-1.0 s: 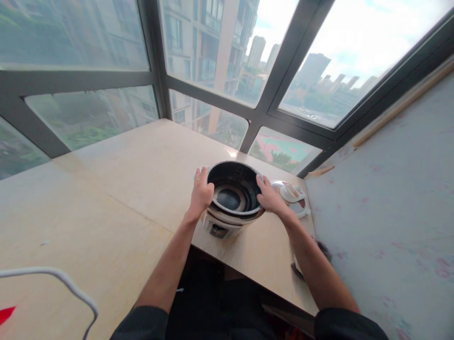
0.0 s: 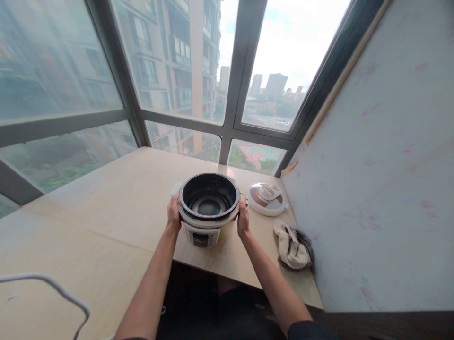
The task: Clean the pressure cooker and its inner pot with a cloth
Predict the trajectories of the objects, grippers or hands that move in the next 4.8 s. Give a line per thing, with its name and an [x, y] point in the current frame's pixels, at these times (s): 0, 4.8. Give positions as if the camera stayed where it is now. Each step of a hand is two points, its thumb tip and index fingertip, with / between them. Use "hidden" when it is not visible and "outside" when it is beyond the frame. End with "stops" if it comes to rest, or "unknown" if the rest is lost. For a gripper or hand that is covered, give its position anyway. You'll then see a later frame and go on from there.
round white-rimmed cooker lid: [267, 198] [202, 187]
left hand: [177, 192]/[184, 194] [205, 174]/[198, 175]

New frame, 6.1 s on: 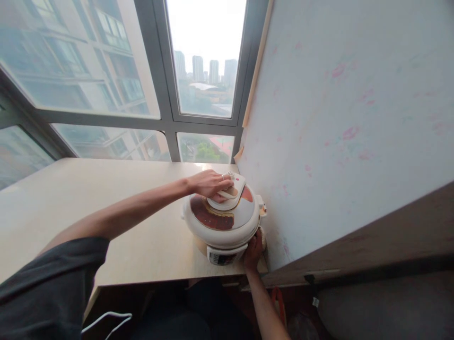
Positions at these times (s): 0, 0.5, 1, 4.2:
left hand: [223, 199]/[227, 187] [228, 201]/[231, 191] [238, 207]/[234, 194] [243, 194]/[234, 190]
right hand: [254, 237]/[253, 228] [255, 238]/[253, 228] [254, 238]/[254, 229] [261, 233]/[260, 221]

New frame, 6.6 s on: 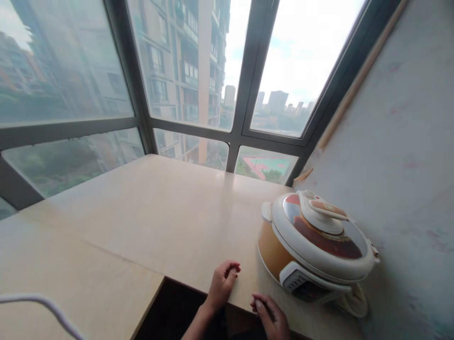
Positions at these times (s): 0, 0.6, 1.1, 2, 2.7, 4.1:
left hand: [237, 268]/[240, 268] [234, 252]/[235, 252] stops
right hand: [253, 294]/[248, 291] [238, 252]/[233, 250] stops

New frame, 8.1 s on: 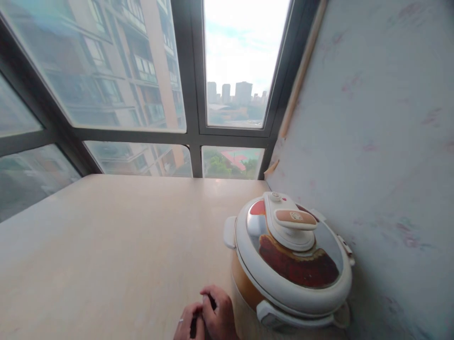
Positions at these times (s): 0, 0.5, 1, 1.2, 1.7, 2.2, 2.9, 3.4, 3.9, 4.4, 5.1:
white and gold pressure cooker body: [284, 283] [284, 283] [284, 283] [284, 283] [284, 283] [284, 283] [273, 290] [195, 289] [104, 267] [86, 252] [83, 253]
round white-rimmed cooker lid: [292, 244] [292, 244] [292, 244] [292, 244] [292, 244] [292, 244] [275, 243] [194, 242] [90, 226] [69, 214] [68, 214]
right hand: [203, 296]/[198, 295] [205, 297]/[197, 293] [206, 297]/[198, 296] [206, 299]/[199, 297] outside [367, 293]/[359, 266] [373, 307]/[351, 269] [275, 289]/[265, 256] [162, 264]/[165, 225] [133, 245]/[136, 218] [238, 263]/[237, 257]

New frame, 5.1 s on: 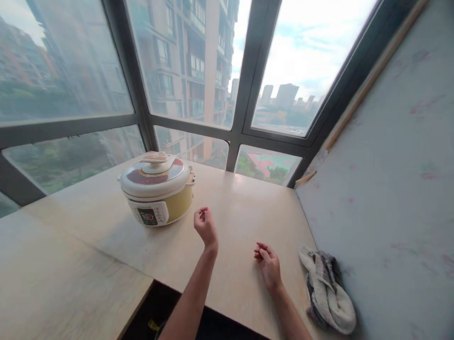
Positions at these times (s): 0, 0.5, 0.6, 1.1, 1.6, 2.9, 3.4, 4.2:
left hand: [208, 211]/[207, 212] [267, 277]/[267, 278] [259, 280]/[258, 280] [250, 276]/[247, 275] [247, 275]/[244, 272] [247, 274]/[244, 272] [246, 273]/[243, 272] [165, 252]/[165, 250]
right hand: [259, 248]/[258, 244] [272, 256]/[269, 251] [271, 255]/[267, 251] [268, 256]/[264, 253] [268, 257]/[264, 253] [269, 258]/[263, 254] [268, 258]/[263, 254] [263, 257]/[262, 253]

